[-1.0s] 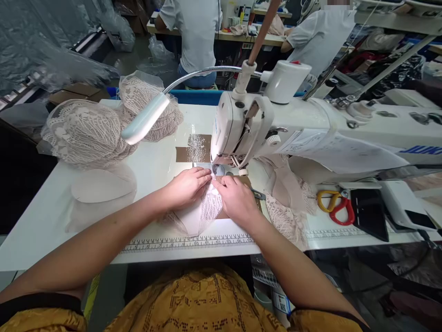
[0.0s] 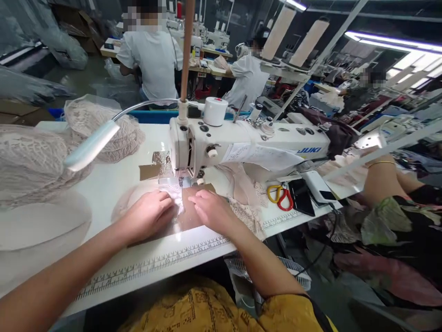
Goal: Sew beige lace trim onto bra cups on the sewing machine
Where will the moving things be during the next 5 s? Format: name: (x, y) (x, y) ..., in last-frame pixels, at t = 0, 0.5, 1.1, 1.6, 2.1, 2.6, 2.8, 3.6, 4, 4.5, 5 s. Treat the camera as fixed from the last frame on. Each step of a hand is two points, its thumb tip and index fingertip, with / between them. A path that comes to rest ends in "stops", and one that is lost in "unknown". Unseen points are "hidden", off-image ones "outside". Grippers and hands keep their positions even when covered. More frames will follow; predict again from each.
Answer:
beige lace bra cup: (151, 203) (150, 208) (151, 208) (152, 206) (153, 208) (154, 204) (154, 198) (151, 183) (150, 183) (152, 189) (158, 211)
left hand: (176, 208)/(174, 210) (171, 207)/(171, 209) (173, 216)/(181, 214) (173, 215)/(183, 211) (170, 204)/(180, 197) (169, 199)/(181, 189) (170, 193)/(180, 184) (170, 192)/(181, 187) (170, 187)/(181, 182) (167, 190)/(167, 189) (174, 200)/(176, 198)
right hand: (200, 205)/(189, 199) (190, 216)/(181, 213) (193, 221)/(181, 217) (196, 214)/(184, 211) (197, 214)/(187, 213) (195, 208)/(187, 207) (195, 203)/(186, 203) (192, 196)/(182, 189) (193, 195)/(182, 190) stops

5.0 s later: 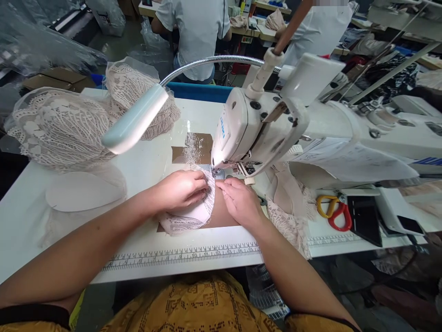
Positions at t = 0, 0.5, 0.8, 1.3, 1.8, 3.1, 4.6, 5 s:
beige lace bra cup: (187, 201) (188, 200) (188, 194) (187, 182) (186, 175) (186, 172) stops
left hand: (206, 193)/(207, 190) (206, 192)/(213, 182) (202, 189)/(213, 181) (201, 184)/(212, 178) (206, 186)/(213, 178) (205, 193)/(202, 190) unknown

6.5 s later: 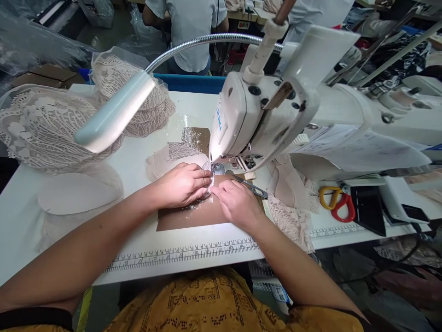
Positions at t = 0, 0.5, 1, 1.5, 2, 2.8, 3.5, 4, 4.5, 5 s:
beige lace bra cup: (181, 167) (178, 166) (179, 166) (176, 164) (170, 157) (155, 155) stops
beige lace bra cup: (79, 200) (79, 200) (79, 200) (79, 200) (79, 200) (145, 215) (196, 226) (197, 214) (196, 210) (191, 204)
left hand: (208, 191)/(213, 183) (205, 188)/(212, 179) (207, 191)/(212, 187) (204, 182)/(211, 175) (196, 167)/(199, 159) unknown
right hand: (220, 193)/(210, 190) (224, 185)/(213, 177) (222, 189)/(212, 184) (225, 186)/(212, 178) (221, 187)/(212, 181) (220, 188)/(212, 181) (218, 201)/(214, 204) (216, 196)/(212, 192) (217, 192)/(212, 181) (218, 188)/(214, 180)

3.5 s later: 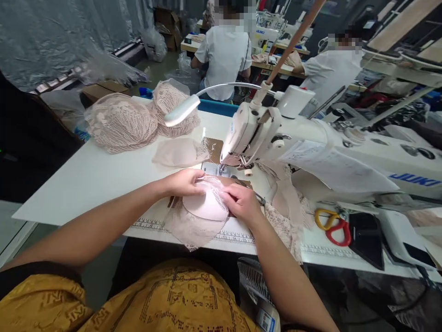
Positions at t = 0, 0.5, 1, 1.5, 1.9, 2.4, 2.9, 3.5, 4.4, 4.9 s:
beige lace bra cup: (200, 209) (202, 202) (202, 199) (198, 194) (196, 186) (196, 183) (196, 182) (198, 182) (199, 173) (201, 168)
left hand: (205, 191)/(205, 186) (209, 171)/(207, 173) (216, 187)/(220, 177) (211, 184)/(220, 172) (213, 187)/(218, 182) (211, 183)/(218, 177) (215, 185)/(222, 183) (213, 183)/(221, 178) (212, 178)/(219, 170) (212, 188)/(220, 181)
right hand: (222, 192)/(218, 195) (221, 191)/(217, 187) (222, 188)/(219, 180) (223, 186)/(221, 180) (230, 186)/(220, 181) (227, 184)/(217, 180) (231, 183)/(222, 176) (227, 183)/(220, 177) (227, 184)/(219, 177) (227, 188)/(217, 182)

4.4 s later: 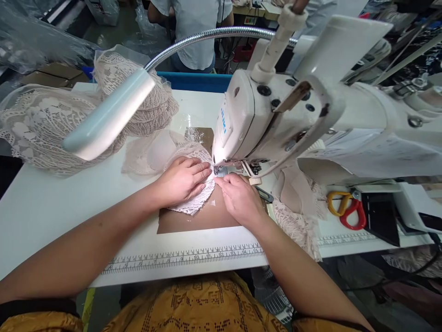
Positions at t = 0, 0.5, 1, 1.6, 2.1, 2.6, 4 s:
beige lace bra cup: (189, 179) (190, 173) (189, 171) stops
left hand: (206, 184)/(213, 171) (208, 200)/(216, 186) (207, 191)/(216, 181) (210, 199)/(213, 178) (206, 188)/(198, 194) (205, 200)/(212, 196) (209, 191)/(216, 180)
right hand: (226, 187)/(213, 178) (226, 192)/(213, 186) (226, 189)/(215, 183) (228, 194)/(216, 188) (224, 199)/(212, 197) (225, 201)/(212, 199) (225, 199)/(216, 198)

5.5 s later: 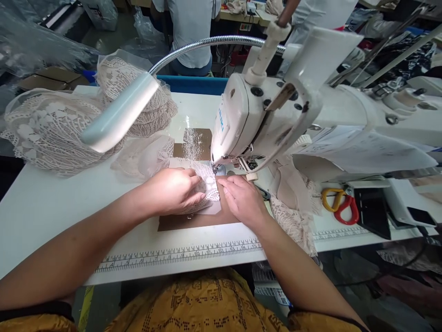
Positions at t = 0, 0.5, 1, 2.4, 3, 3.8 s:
beige lace bra cup: (189, 184) (185, 184) (183, 178) (179, 162) (173, 158) (193, 211)
metal thread snips: (262, 193) (262, 193) (262, 193) (262, 193) (257, 188) (250, 184)
left hand: (204, 194)/(196, 186) (210, 199)/(214, 184) (210, 195)/(213, 180) (199, 175)/(206, 167) (192, 172)/(199, 170) (200, 188)/(201, 171)
right hand: (227, 188)/(218, 181) (224, 195)/(214, 192) (226, 198)/(216, 193) (218, 188)/(211, 178) (228, 190)/(220, 179) (261, 190)/(249, 178)

